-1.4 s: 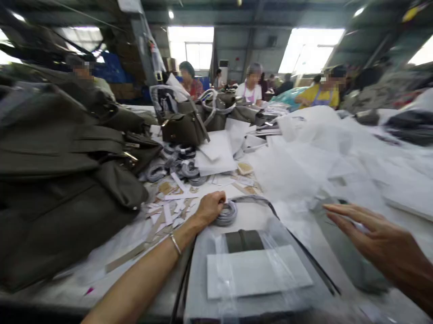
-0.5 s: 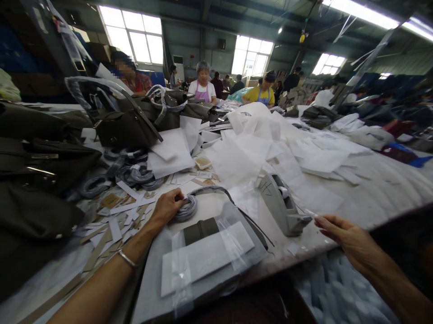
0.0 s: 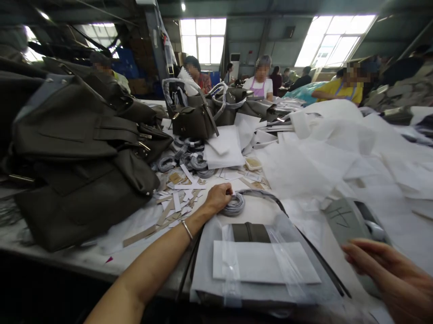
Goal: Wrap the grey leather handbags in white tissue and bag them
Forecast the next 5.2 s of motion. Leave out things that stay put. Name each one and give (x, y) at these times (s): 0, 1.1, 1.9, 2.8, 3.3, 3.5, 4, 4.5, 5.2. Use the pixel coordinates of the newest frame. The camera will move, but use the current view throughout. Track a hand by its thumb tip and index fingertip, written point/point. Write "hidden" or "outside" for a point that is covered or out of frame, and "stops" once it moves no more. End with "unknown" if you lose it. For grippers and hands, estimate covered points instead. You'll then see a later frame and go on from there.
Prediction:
coiled plastic-wrapped strap: (233, 204) (231, 206) (231, 206) (220, 197) stops
piece of clear tape: (340, 249) (233, 199) hidden hidden hidden hidden hidden hidden hidden
brown hang tag with string: hidden hidden (174, 178) (175, 177) (173, 211) (168, 216) (171, 209) (181, 208) (178, 223)
left hand: (230, 196)/(233, 195) (230, 196)/(231, 191) (223, 193)/(221, 183) (180, 173)/(177, 177) (183, 179)/(180, 183) (178, 178)/(177, 183) (173, 181)/(177, 175) (160, 171)/(179, 172) (155, 176)/(170, 185)
right hand: (349, 248)/(355, 248) (234, 195)/(238, 197) (234, 196)/(231, 197) (221, 182)/(218, 178) (175, 200)/(178, 195) (182, 203)/(192, 208) (191, 210)/(198, 207) (193, 195)/(201, 200) (174, 223)/(187, 224)

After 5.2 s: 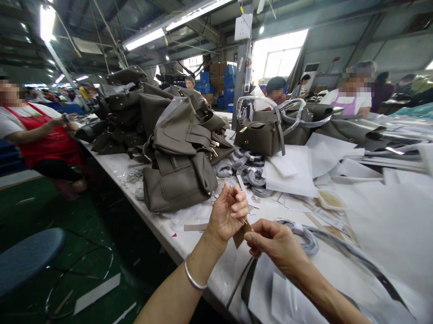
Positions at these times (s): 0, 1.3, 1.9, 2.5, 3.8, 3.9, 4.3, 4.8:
brown hang tag with string: (242, 234) (259, 236) (282, 260) hidden hidden hidden hidden hidden
left hand: (229, 182)/(240, 195) (265, 215)/(262, 226) (294, 238)/(286, 242) (270, 236)/(270, 233) (265, 228)/(263, 230) (265, 223)/(264, 227) (269, 224)/(269, 223) (275, 226)/(272, 225)
right hand: (243, 234)/(250, 240) (283, 221)/(284, 234) (317, 211)/(310, 218) (290, 248)/(290, 253) (282, 249)/(271, 236) (285, 253)/(269, 235) (284, 237)/(280, 228) (273, 223)/(274, 225)

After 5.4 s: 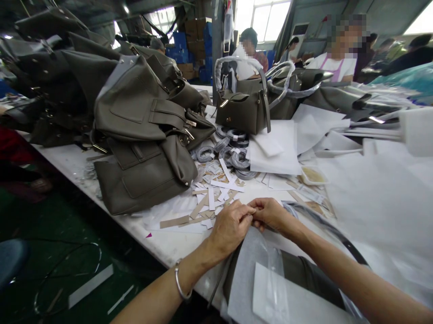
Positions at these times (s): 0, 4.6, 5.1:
grey leather handbag with gold clasp: (241, 112) (257, 97) (337, 289)
left hand: (249, 216)/(257, 214) (253, 73)/(249, 73) (420, 257)/(388, 242)

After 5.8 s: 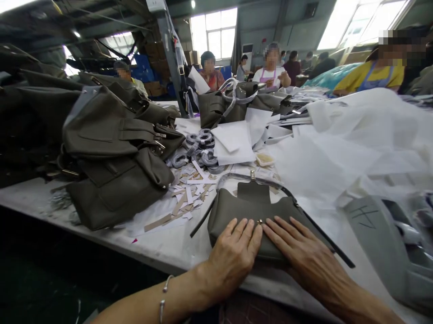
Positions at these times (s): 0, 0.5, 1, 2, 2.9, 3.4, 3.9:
grey leather handbag with gold clasp: (260, 225) (246, 205) (245, 223) stops
white tissue sheet: hidden hidden (296, 161) (311, 168) (250, 209) (247, 214) (253, 215)
left hand: (253, 246)/(261, 228) (228, 217)/(240, 206) (237, 246)/(244, 229) (259, 267)/(263, 233) (236, 256)/(243, 244) (239, 267)/(246, 258) (242, 237)/(249, 229)
right hand: (283, 248)/(260, 225) (266, 222)/(245, 211) (282, 249)/(254, 232) (303, 146)/(313, 146) (267, 239)/(244, 232) (264, 243)/(244, 240) (267, 247)/(253, 245)

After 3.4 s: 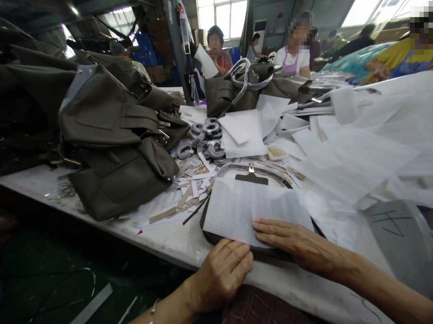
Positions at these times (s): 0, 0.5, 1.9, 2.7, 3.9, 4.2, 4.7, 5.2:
white tissue sheet: (257, 212) (263, 213) (262, 215) (264, 216) (262, 224) (261, 224) (261, 226) (260, 230)
left hand: (249, 269)/(257, 261) (251, 236)/(259, 227) (255, 227)/(251, 222) (263, 237)/(265, 213) (248, 201)/(243, 197) (249, 198)/(241, 196) (247, 197)/(241, 196) (231, 199)/(241, 188)
right hand: (276, 244)/(254, 239) (279, 250)/(264, 246) (259, 216)/(252, 214) (249, 171)/(252, 168) (254, 195)/(257, 202) (253, 190)/(258, 201) (258, 187)/(265, 171) (252, 203)/(259, 209)

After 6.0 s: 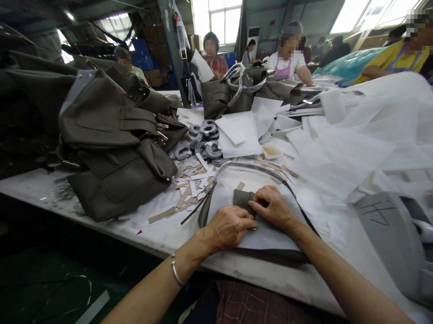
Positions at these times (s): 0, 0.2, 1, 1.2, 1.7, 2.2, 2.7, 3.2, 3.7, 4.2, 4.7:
white foam strip: (231, 131) (231, 131) (231, 131) (231, 131) (231, 131) (231, 131) (231, 131) (231, 131) (242, 129) (256, 223) (258, 213)
white foam strip: hidden hidden hidden hidden hidden hidden hidden hidden (235, 136) (234, 168) (234, 168)
left hand: (246, 228)/(257, 229) (252, 244)/(258, 231) (252, 244)/(253, 234) (252, 243)/(252, 234) (253, 238)/(258, 223) (234, 241)/(226, 207) (265, 247)/(268, 216) (257, 223)/(257, 217) unknown
right hand: (250, 201)/(258, 207) (250, 206)/(254, 210) (252, 219)/(252, 226) (251, 217)/(253, 223) (275, 200)/(268, 199) (249, 229)/(242, 207) (249, 229)/(242, 205) (237, 148)/(236, 140) (258, 130)/(254, 130) (285, 215)/(277, 214) (288, 219)/(275, 212)

